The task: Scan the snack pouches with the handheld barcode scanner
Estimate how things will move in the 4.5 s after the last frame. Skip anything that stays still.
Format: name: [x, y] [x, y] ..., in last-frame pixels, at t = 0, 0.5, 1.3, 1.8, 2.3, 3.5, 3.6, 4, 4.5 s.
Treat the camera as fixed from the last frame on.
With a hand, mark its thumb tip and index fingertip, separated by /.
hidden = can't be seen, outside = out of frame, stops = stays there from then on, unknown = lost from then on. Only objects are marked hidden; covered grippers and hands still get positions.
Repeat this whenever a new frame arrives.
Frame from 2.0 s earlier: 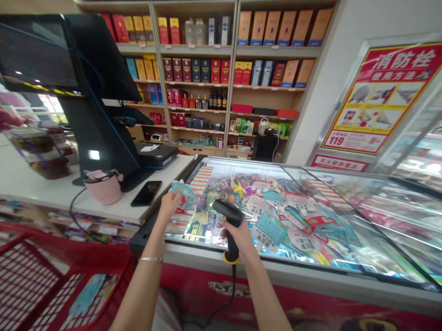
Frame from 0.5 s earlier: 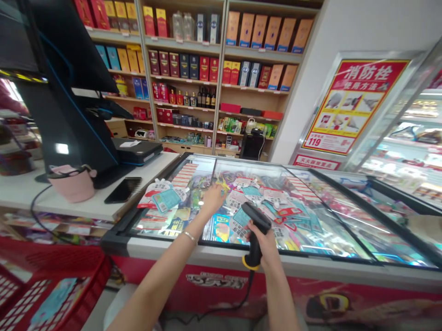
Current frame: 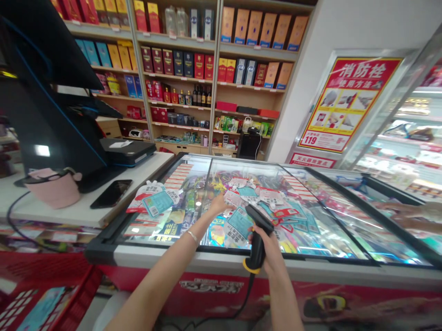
black and yellow barcode scanner: [258, 235] [255, 230] [250, 226] [188, 227] [167, 229] [253, 232] [260, 233] [261, 232] [219, 216]
red and white snack pouch: [233, 200] [227, 194] [229, 191] [142, 194] [148, 205] [142, 218] stops
blue and white snack pouch: [239, 224] [239, 224] [239, 224] [239, 224] [239, 224] [235, 230] [239, 229] [238, 226] [183, 193]
left hand: [234, 209]/[228, 196] [227, 197]/[224, 193] [226, 195]/[223, 193] [143, 195]/[141, 192] [146, 211]/[148, 201] [233, 219]/[224, 216] [238, 226]/[227, 218] [239, 222]/[236, 223] [185, 191]/[186, 193]
right hand: [252, 224]/[254, 225] [252, 220]/[255, 220] [249, 215]/[250, 216] [183, 216]/[185, 215] [158, 218]/[161, 220] unknown

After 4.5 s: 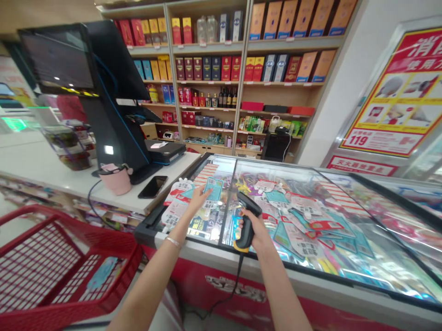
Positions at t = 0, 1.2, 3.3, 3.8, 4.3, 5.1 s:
black and yellow barcode scanner: [247, 219] [213, 205] [326, 245] [323, 244] [307, 243] [296, 240]
blue and white snack pouch: [213, 191] [201, 189] [201, 212] stops
red and white snack pouch: hidden [259, 209] hidden [270, 192] [271, 187] [255, 182]
left hand: [214, 189]/[214, 191] [201, 189]/[202, 192] unknown
right hand: [240, 208]/[243, 210] [204, 198]/[208, 200] [317, 229]/[317, 234] [310, 228]/[312, 231] [295, 231]/[298, 237] [283, 228]/[286, 235]

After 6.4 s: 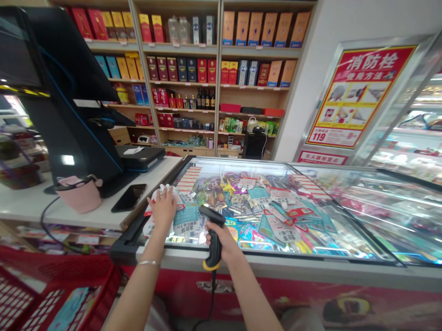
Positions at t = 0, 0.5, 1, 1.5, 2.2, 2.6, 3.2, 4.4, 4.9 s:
black and yellow barcode scanner: [214, 234] [288, 233] [305, 239] [306, 239] [310, 231] [297, 233] [216, 227] [288, 233] [300, 240]
blue and white snack pouch: [258, 192] [258, 192] [258, 193] [265, 193] [278, 192] [251, 186] [169, 197] stops
left hand: [174, 198]/[173, 188] [248, 192]/[243, 190] [258, 196]/[249, 201] unknown
right hand: [207, 222]/[208, 225] [282, 219]/[280, 222] [301, 224]/[297, 224] [301, 225]/[297, 225] [305, 215]/[302, 217] [291, 218]/[289, 220] [209, 216]/[210, 220] [283, 221]/[283, 222] [296, 225]/[295, 227]

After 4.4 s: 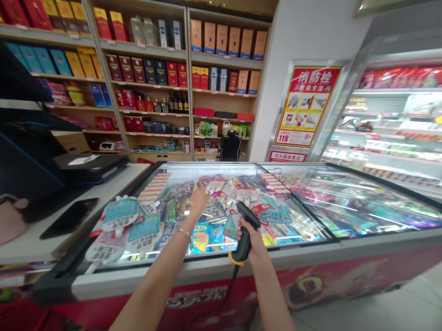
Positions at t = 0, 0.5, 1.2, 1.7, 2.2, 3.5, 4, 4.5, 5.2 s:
black and yellow barcode scanner: [245, 231] [256, 235] [239, 234] [237, 237] [196, 237] [246, 228] [255, 234] [238, 238] [232, 240]
red and white snack pouch: [215, 187] [217, 194] [220, 197] [225, 195] [140, 200] [119, 213] stops
red and white snack pouch: hidden hidden hidden hidden hidden [222, 191] [219, 189] [211, 186] [208, 187]
left hand: [209, 193]/[204, 190] [214, 201]/[211, 196] [222, 210]/[221, 203] [227, 207]/[228, 198] [144, 193]/[140, 191] [215, 188]/[211, 187] [224, 190]/[220, 190] [211, 187]/[211, 185] [208, 187]/[208, 186]
right hand: [240, 219]/[242, 221] [252, 222]/[253, 223] [233, 223]/[236, 226] [230, 224]/[233, 228] [188, 224]/[192, 225] [240, 215]/[243, 218] [249, 221]/[252, 221] [230, 226]/[233, 229] [223, 227]/[226, 230]

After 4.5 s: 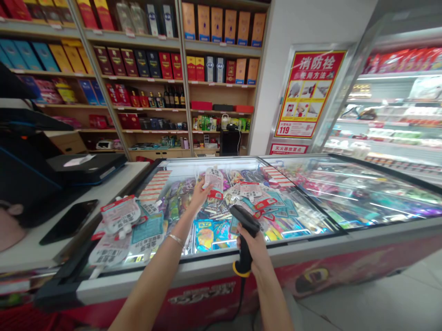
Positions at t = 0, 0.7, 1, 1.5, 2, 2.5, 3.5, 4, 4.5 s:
black and yellow barcode scanner: [245, 236] [239, 238] [201, 235] [172, 237] [182, 236] [262, 227] [279, 227] [278, 222] [259, 224]
red and white snack pouch: [214, 183] [211, 184] [154, 190] [122, 214] [122, 214] [128, 213] stops
red and white snack pouch: hidden hidden hidden hidden hidden [247, 193] [248, 184] [248, 184] [210, 170]
left hand: [214, 184]/[213, 181] [211, 184]/[210, 183] [156, 188]/[156, 190] [135, 209]/[139, 202] [137, 207]/[140, 201] [216, 188]/[216, 184] [237, 183]/[238, 187] [240, 188]/[243, 182] [198, 171]/[201, 171]
right hand: [237, 225]/[239, 227] [230, 225]/[233, 228] [192, 224]/[197, 224] [164, 227]/[167, 231] [176, 225]/[181, 226] [255, 213]/[258, 213] [274, 213]/[275, 215] [273, 208]/[274, 213] [253, 211]/[255, 212]

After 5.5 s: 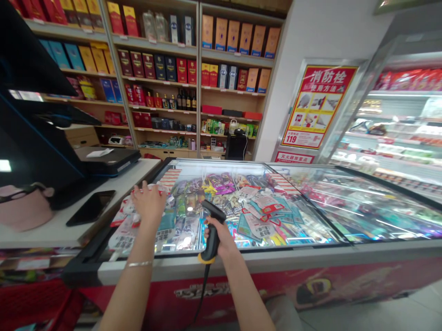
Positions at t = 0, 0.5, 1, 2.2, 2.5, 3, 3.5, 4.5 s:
black and yellow barcode scanner: [213, 229] [286, 222] [285, 225] [209, 222] [186, 233] [233, 223] [306, 238] [291, 238]
red and white snack pouch: hidden [249, 193] [245, 197] [165, 176] [141, 197] stops
red and white snack pouch: hidden hidden hidden hidden [260, 205] [260, 205] [265, 203] [258, 191]
left hand: [163, 191]/[156, 186] [244, 197]/[236, 198] [242, 192]/[237, 202] [150, 191]/[151, 191] [132, 204]/[121, 200] [177, 189]/[170, 183] [256, 203]/[249, 211] [249, 190]/[246, 197]
right hand: [207, 217]/[209, 219] [280, 211]/[280, 213] [279, 212]/[280, 215] [201, 212]/[203, 213] [179, 223]/[181, 225] [226, 212]/[228, 214] [297, 225]/[298, 229] [280, 225]/[280, 228]

